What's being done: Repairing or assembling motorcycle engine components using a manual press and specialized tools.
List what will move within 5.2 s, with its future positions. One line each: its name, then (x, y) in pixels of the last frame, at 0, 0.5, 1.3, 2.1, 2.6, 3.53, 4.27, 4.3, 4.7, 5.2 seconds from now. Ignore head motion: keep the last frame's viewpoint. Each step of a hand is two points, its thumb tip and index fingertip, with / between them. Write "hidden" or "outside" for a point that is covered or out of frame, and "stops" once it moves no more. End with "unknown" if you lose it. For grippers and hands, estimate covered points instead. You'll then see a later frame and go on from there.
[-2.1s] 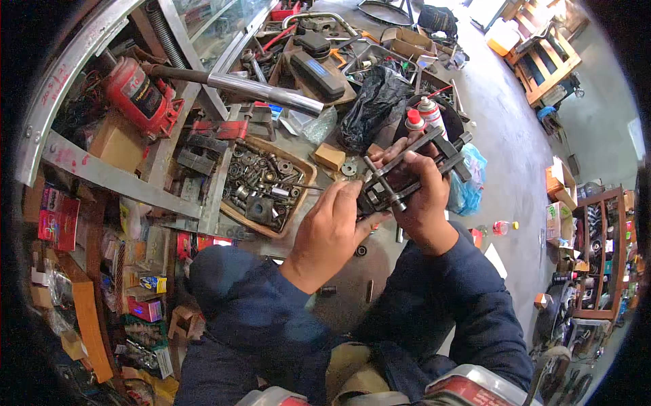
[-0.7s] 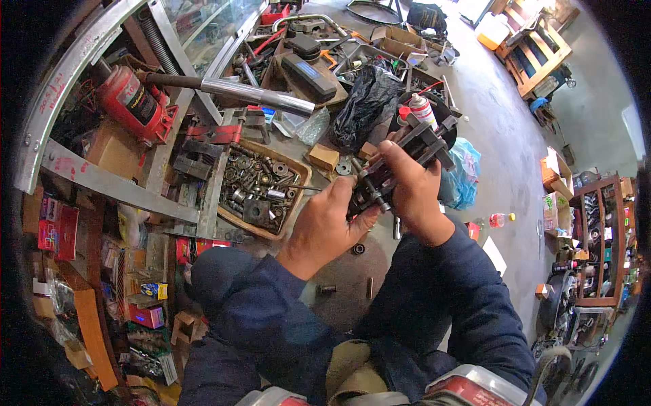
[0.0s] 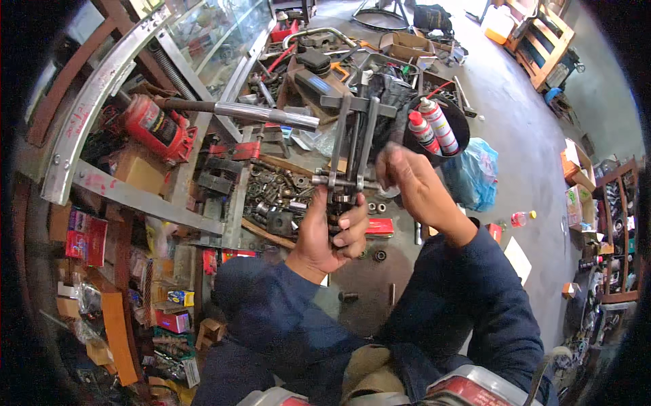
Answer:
steel bearing puller clamped on a camshaft: (349, 157) (335, 153) (329, 152) (327, 153) (331, 154) (331, 161) (331, 154) (330, 154) (331, 156) (337, 159)
left hand: (318, 179)/(360, 200) (309, 179)/(350, 190) (301, 180)/(347, 189) (297, 179)/(343, 189) (297, 183)/(346, 193) (295, 188)/(348, 201) (299, 180)/(347, 192) (299, 180)/(346, 191) (294, 181)/(343, 195) (298, 186)/(350, 200)
right hand: (390, 149)/(383, 173) (362, 172)/(367, 179) (361, 179)/(368, 178) (364, 172)/(371, 176) (356, 174)/(360, 181) (367, 165)/(366, 177) (357, 164)/(361, 178) (358, 163)/(361, 178) (353, 174)/(363, 189) (394, 136)/(376, 124)

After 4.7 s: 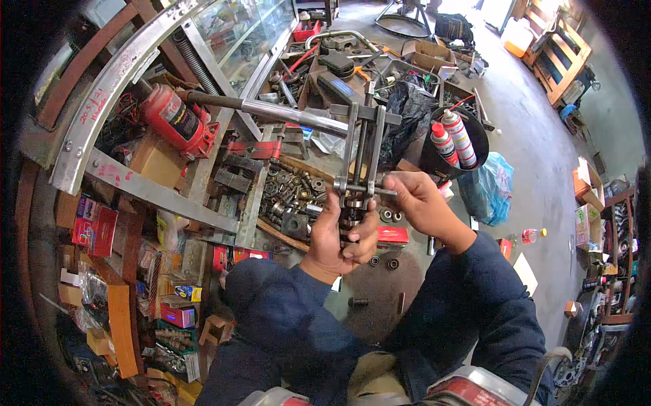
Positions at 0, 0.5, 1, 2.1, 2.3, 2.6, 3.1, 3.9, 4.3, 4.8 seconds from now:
steel bearing puller clamped on a camshaft: (360, 164) (368, 168) (408, 193) (398, 200) (392, 192) (393, 194) (393, 197) (395, 196) (409, 217) (399, 216)
left hand: (322, 187)/(371, 205) (326, 193)/(377, 210) (369, 208)/(407, 241) (367, 227)/(355, 194) (365, 222)/(350, 189) (375, 228)/(348, 194) (369, 227)/(354, 194) (369, 223)/(361, 191) (390, 235)/(398, 219) (387, 218)/(397, 215)
right hand: (380, 184)/(388, 199) (428, 152)/(408, 136) (436, 129)/(420, 136) (460, 174)/(468, 180) (459, 171)/(460, 172) (461, 165)/(455, 168) (468, 171)/(459, 160) (457, 167)/(458, 169) (442, 160)/(441, 166) (426, 145)/(423, 156)

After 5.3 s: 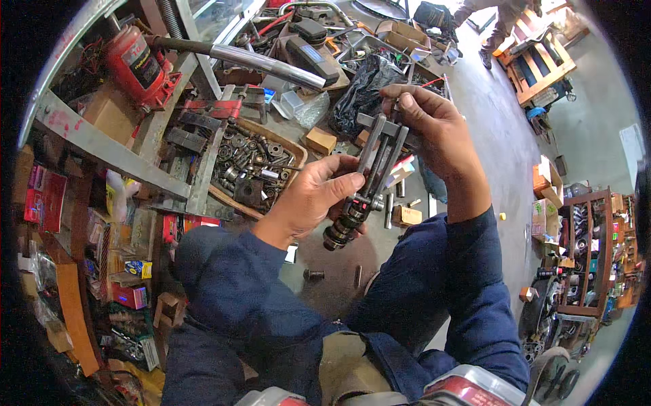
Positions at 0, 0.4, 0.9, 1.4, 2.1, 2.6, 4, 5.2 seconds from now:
steel bearing puller clamped on a camshaft: (372, 173) (373, 174) (374, 177) (372, 177) (375, 179) (377, 185) (337, 174) (348, 183)
left hand: (360, 176)/(366, 171) (356, 181)/(360, 166) (356, 182)/(360, 170) (356, 181)/(360, 170) (359, 188)/(359, 173) (362, 202)/(360, 180) (322, 182)/(324, 167) (362, 197)/(344, 170)
right hand: (403, 97)/(387, 94) (405, 106)/(404, 114) (421, 112)/(409, 112) (416, 108)/(409, 114) (413, 116)/(417, 129) (417, 140)/(426, 156) (385, 162)/(397, 181) (366, 252)/(367, 246)

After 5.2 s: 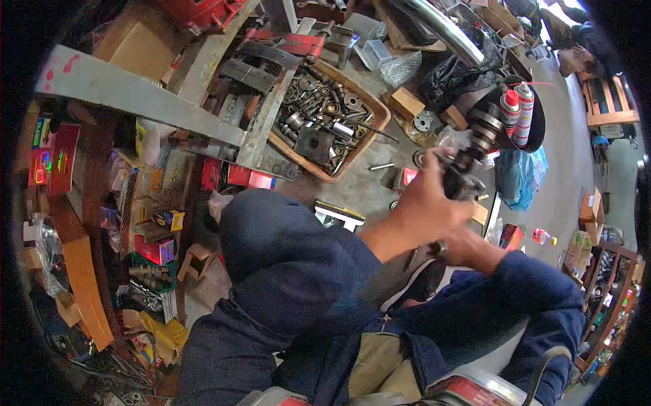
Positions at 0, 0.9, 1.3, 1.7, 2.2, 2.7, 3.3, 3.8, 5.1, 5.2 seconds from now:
steel bearing puller clamped on a camshaft: (458, 181) (446, 209) (445, 214) (440, 213) (432, 220) (436, 225) (376, 219) (361, 199) (336, 179) (335, 181)
square metal plate with a center hole: (314, 145) (314, 145) (314, 145) (314, 145) (320, 123) (342, 102) stops
left hand: (471, 203)/(455, 162) (441, 245)/(452, 181) (444, 248)/(457, 192) (435, 250)/(453, 192) (425, 258)/(450, 209) (438, 265)/(451, 219) (396, 244)/(399, 214) (375, 233)/(382, 198) (351, 212)/(360, 180) (349, 214)/(358, 183)
right hand: (435, 247)/(437, 239) (362, 117)/(364, 118) (361, 128)/(363, 126) (336, 120)/(340, 112) (330, 134)/(331, 117) (366, 104)/(372, 102) (281, 111)/(281, 109) (279, 104)/(278, 92) (266, 84)/(270, 84) (265, 85)/(268, 87)

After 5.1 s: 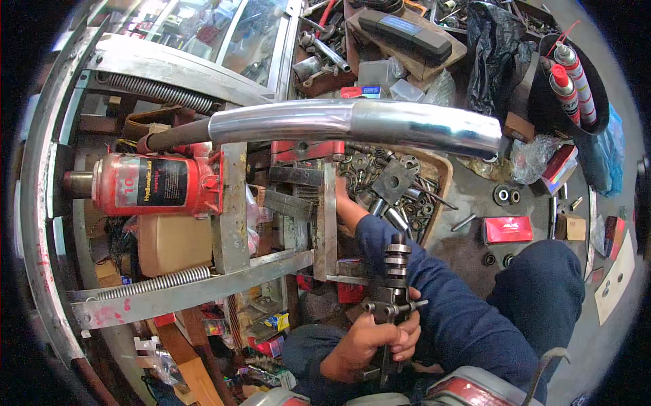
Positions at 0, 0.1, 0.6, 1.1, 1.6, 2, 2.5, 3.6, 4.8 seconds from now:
steel bearing puller clamped on a camshaft: (391, 302) (391, 303) (378, 299) (389, 293) (363, 238) (362, 272) (315, 326) hidden outside
thin steel rod: hidden hidden hidden hidden (480, 180) (544, 258) (507, 280) hidden hidden
left hand: (404, 337)/(420, 290) (403, 339)/(419, 291) (392, 331)/(410, 279) (394, 310)/(411, 257) (355, 214)/(365, 211) (360, 256)/(363, 245) (320, 326)/(321, 319) unknown
right hand: (322, 174)/(327, 171) (322, 176)/(327, 175) (340, 157)/(343, 161) (356, 164)/(358, 168) (495, 155)/(486, 149) (561, 250)/(574, 218) (492, 306)/(538, 248) unknown

